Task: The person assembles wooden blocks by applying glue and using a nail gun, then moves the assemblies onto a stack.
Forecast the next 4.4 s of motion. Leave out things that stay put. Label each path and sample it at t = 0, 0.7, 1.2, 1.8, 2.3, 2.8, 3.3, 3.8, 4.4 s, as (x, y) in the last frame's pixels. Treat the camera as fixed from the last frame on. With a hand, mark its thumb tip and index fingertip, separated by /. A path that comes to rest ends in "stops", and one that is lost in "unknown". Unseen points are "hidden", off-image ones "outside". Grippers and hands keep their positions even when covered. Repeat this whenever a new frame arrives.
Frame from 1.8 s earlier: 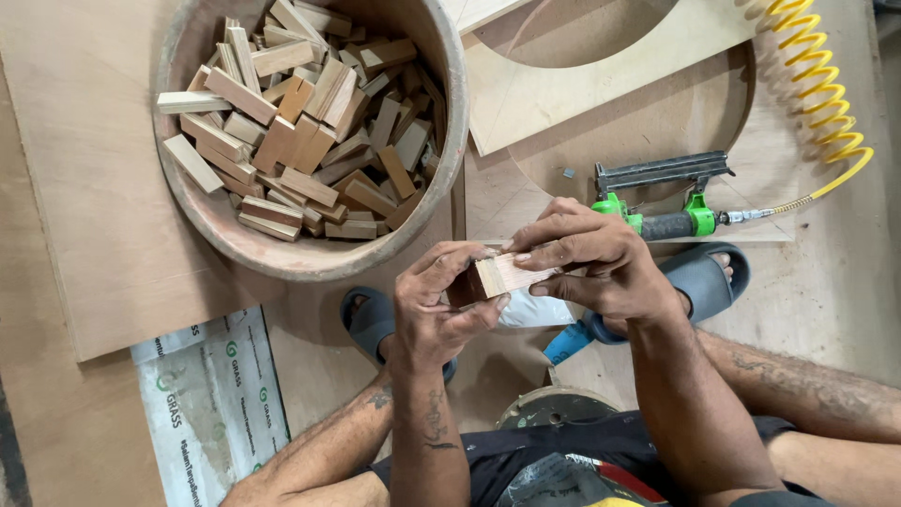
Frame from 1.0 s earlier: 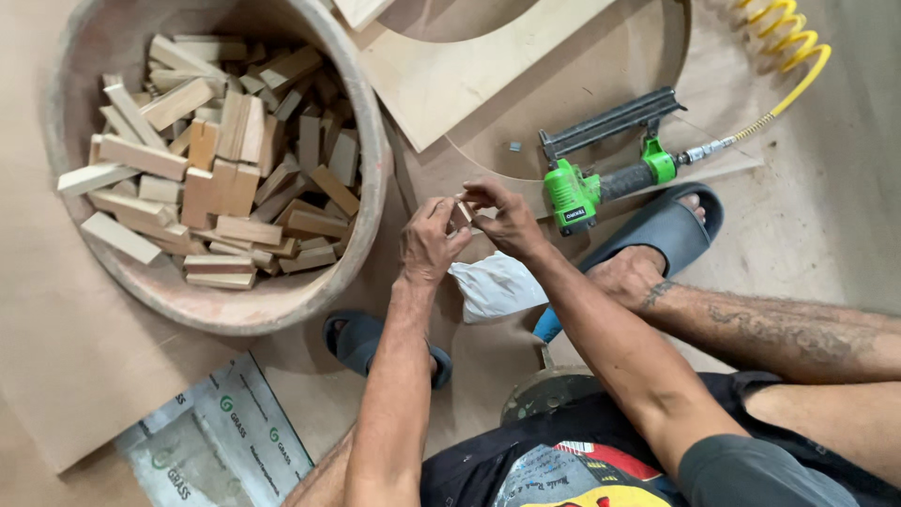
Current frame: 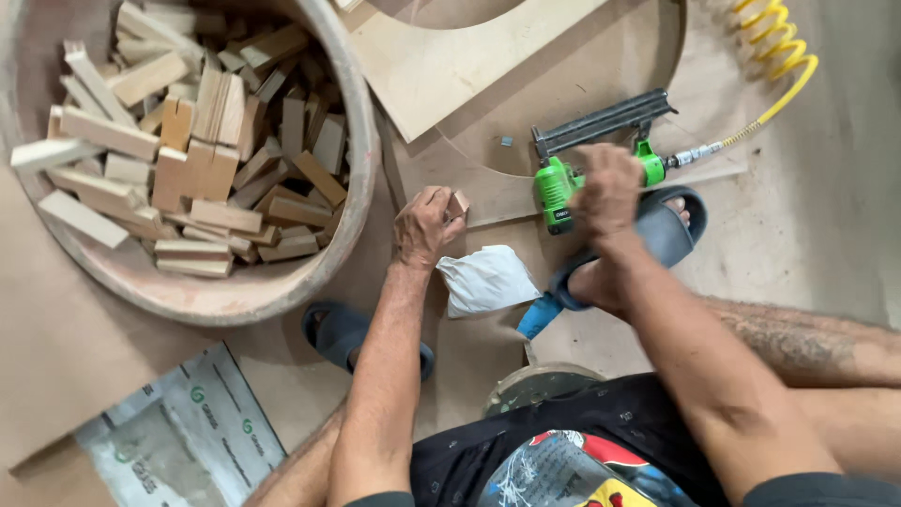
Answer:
green pneumatic nail gun: (598, 162) (544, 211) (428, 230) (393, 244) (367, 265) (373, 274) (487, 223) (542, 236) (542, 236)
L-shaped wooden block assembly: (455, 206) (466, 201) hidden hidden hidden hidden (475, 189) (422, 209) (376, 230)
left hand: (458, 216)/(447, 205) (471, 206)/(460, 197) (483, 198)/(474, 188) (487, 190)/(471, 187) (485, 190)/(472, 186) (467, 189)/(471, 188) (481, 205)/(468, 196) (410, 201)/(413, 189) (372, 249)/(356, 218)
right hand: (583, 194)/(572, 151) (605, 196)/(589, 169) (554, 191)/(559, 169) (539, 190)/(545, 165) (536, 193)/(539, 169) (545, 192)/(546, 173) (609, 182)/(572, 135) (549, 226)/(519, 198) (475, 280)/(486, 264)

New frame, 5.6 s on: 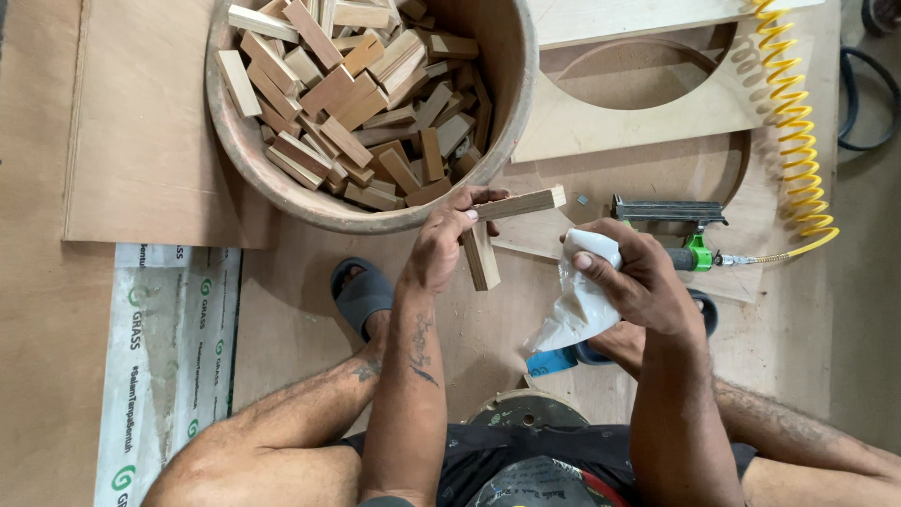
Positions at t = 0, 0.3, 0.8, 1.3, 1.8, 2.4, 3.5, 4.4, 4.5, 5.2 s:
white plastic glue bag: (580, 293) (579, 295) (581, 294) (589, 291) (592, 295) (590, 291) (585, 296) (556, 306) (556, 306) (554, 319)
L-shaped wooden block assembly: (490, 223) (492, 225) (490, 226) (493, 225) (495, 231) (494, 228) (495, 215) (490, 193) (490, 193) (488, 203)
left hand: (478, 217)/(508, 187) (477, 218)/(509, 191) (478, 218)/(509, 195) (481, 217)/(511, 198) (477, 202)/(514, 198) (477, 202)/(512, 202) (486, 218)/(515, 182) (477, 206)/(483, 165) (478, 207)/(482, 165) (472, 217)/(478, 175)
right hand: (575, 259)/(566, 246) (575, 263)/(565, 249) (580, 260)/(569, 247) (585, 257)/(575, 243) (589, 259)/(578, 247) (587, 257)/(578, 245) (580, 262)/(570, 254) (539, 277)/(528, 261) (540, 278)/(530, 262) (535, 288)/(528, 281)

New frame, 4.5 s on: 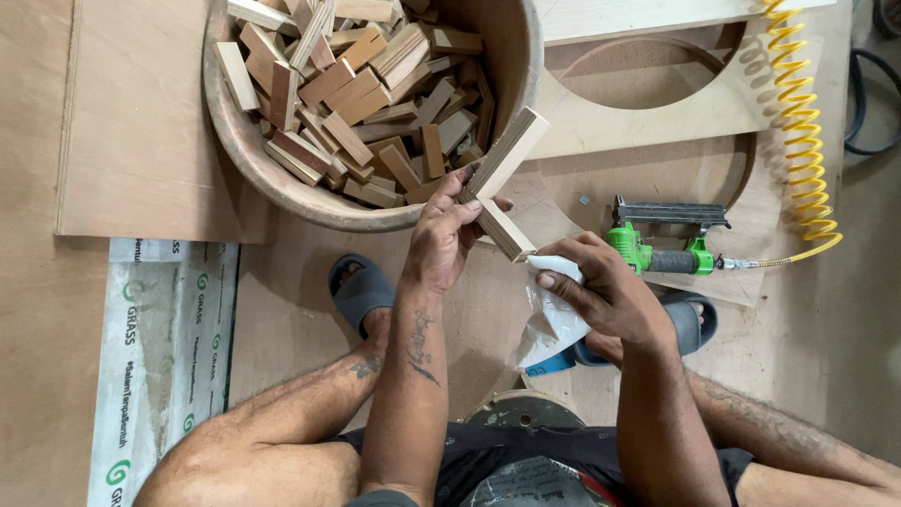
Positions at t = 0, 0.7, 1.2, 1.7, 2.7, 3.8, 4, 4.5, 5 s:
white plastic glue bag: (555, 310) (551, 323) (555, 330) (566, 330) (517, 314) stops
L-shaped wooden block assembly: (490, 192) (487, 202) (498, 210) (513, 221) (362, 146) (344, 199) (404, 207) (518, 263) (539, 262)
small plywood block: hidden hidden hidden hidden hidden (423, 140) (507, 175) (608, 240) (604, 246)
left hand: (477, 206)/(482, 163) (471, 216)/(478, 173) (480, 231)/(494, 188) (500, 237)/(516, 195) (338, 187)/(336, 154) (311, 178)/(314, 164) (366, 161)/(382, 147) (509, 212)/(522, 181) (538, 259)/(543, 209)
right hand: (539, 279)/(529, 263) (534, 290)/(527, 283) (530, 294)/(530, 292) (529, 294)/(542, 293) (492, 258)/(499, 231) (432, 154)/(430, 129) (507, 190)/(510, 148) (630, 238)/(590, 224) (597, 270)/(596, 232)

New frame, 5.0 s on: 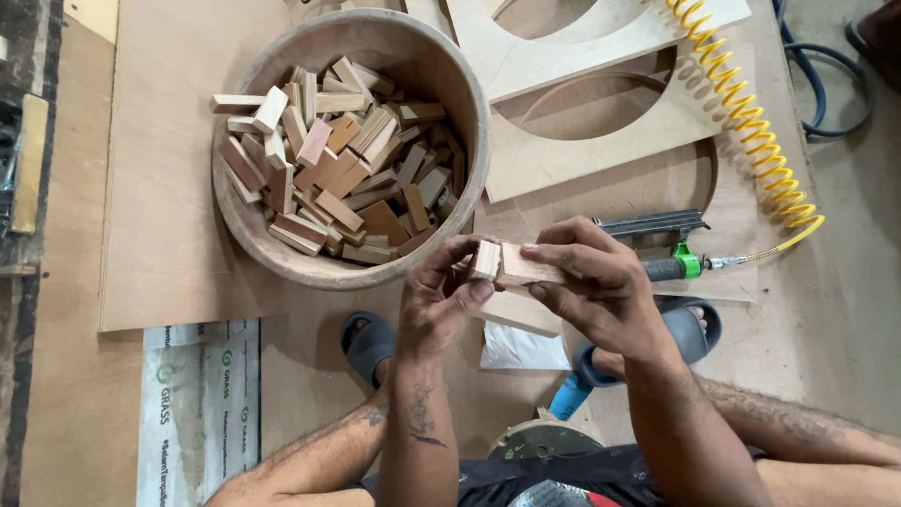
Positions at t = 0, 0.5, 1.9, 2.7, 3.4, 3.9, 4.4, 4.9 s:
L-shaped wooden block assembly: (493, 289) (488, 276) (488, 282) (494, 274) (525, 265) stops
left hand: (490, 286)/(488, 242) (504, 303)/(492, 254) (517, 303)/(500, 266) (521, 290)/(508, 255) (532, 273)/(530, 252) (526, 280)/(526, 259) (526, 279)/(527, 259) (532, 280)/(527, 268)
right hand: (532, 286)/(522, 254) (528, 298)/(523, 269) (540, 295)/(536, 264) (545, 285)/(536, 255) (530, 273)/(531, 256) (531, 279)/(533, 254) (609, 285)/(616, 253) (643, 292)/(629, 261)

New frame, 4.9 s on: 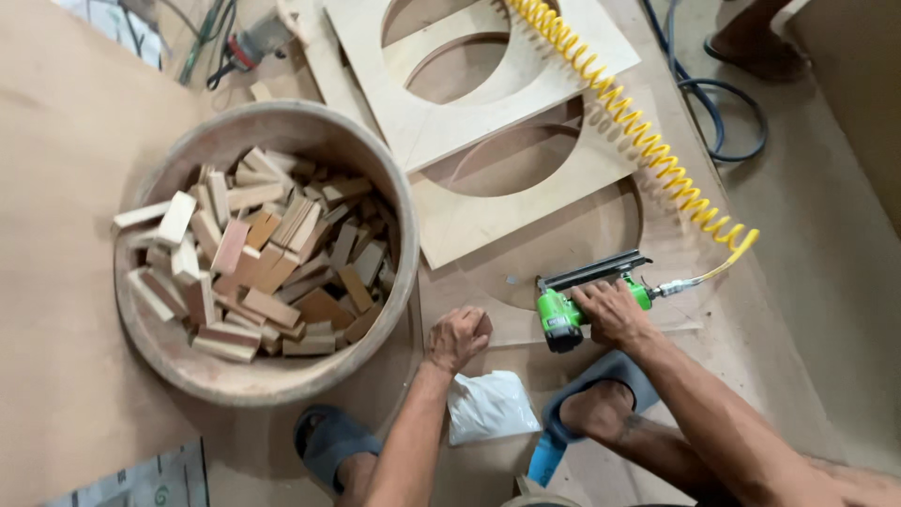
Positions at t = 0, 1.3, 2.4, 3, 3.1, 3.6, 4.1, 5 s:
green pneumatic nail gun: (588, 300) (523, 301) (588, 276) (584, 302) stops
white plastic glue bag: (489, 407) (489, 407) (489, 407) (489, 407) (489, 407) (489, 407) (477, 408) (448, 431)
L-shaped wooden block assembly: (480, 327) (488, 323) (480, 317) (466, 348) (463, 336) (353, 373) (294, 391) (343, 389)
small plywood block: hidden hidden hidden (484, 317) (478, 292) (326, 313) (244, 339) (322, 328)
left hand: (486, 336)/(478, 326) (490, 324)/(488, 320) (495, 313)/(486, 317) (466, 319)/(464, 296) (446, 306)/(439, 283) (288, 355)/(291, 356) (223, 398)/(239, 351) (266, 354)/(288, 337)
right hand: (596, 328)/(576, 298) (540, 323)/(551, 308) (595, 297)/(587, 276) (569, 331)/(565, 303) (570, 333)/(568, 314) (520, 370)/(518, 361) (477, 390)/(486, 358) (445, 390)/(444, 378)

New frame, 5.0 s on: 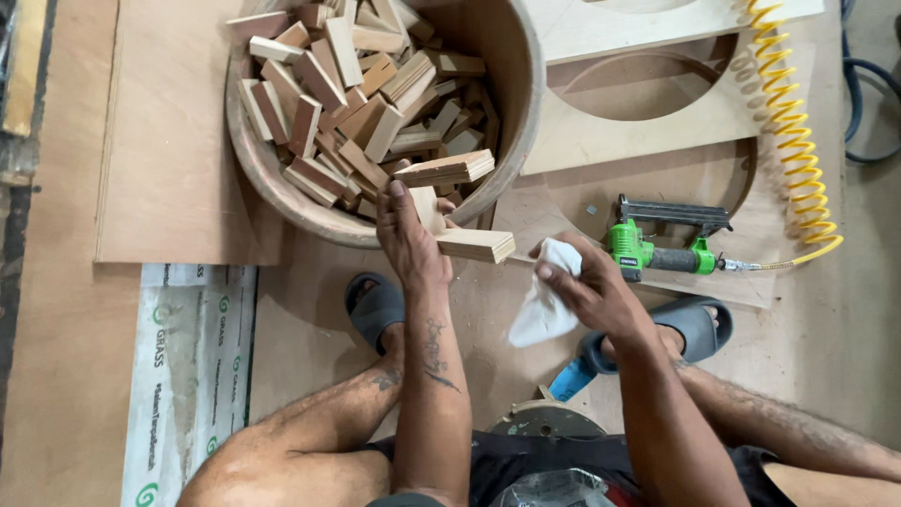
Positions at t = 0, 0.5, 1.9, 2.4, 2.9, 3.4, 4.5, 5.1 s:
white plastic glue bag: (546, 296) (560, 325) (597, 268) (554, 301) stops
L-shaped wooden block assembly: (448, 235) (464, 244) (467, 255) (474, 229) (492, 239) (496, 241) (502, 242) (503, 241)
small plywood block: (446, 170) (475, 181) (485, 192) (460, 161) (481, 168) (487, 171) stops
left hand: (390, 177)/(410, 170) (417, 181)/(428, 159) (434, 185)/(451, 166) (428, 185)/(448, 182) (443, 181)/(462, 188) (453, 188)/(471, 195) stops
right hand: (535, 270)/(533, 260) (527, 296)/(526, 292) (554, 256)/(564, 248) (503, 276)/(529, 231) (522, 260)/(534, 238) (533, 262)/(539, 245) (556, 251)/(552, 243) (557, 248)/(550, 238)

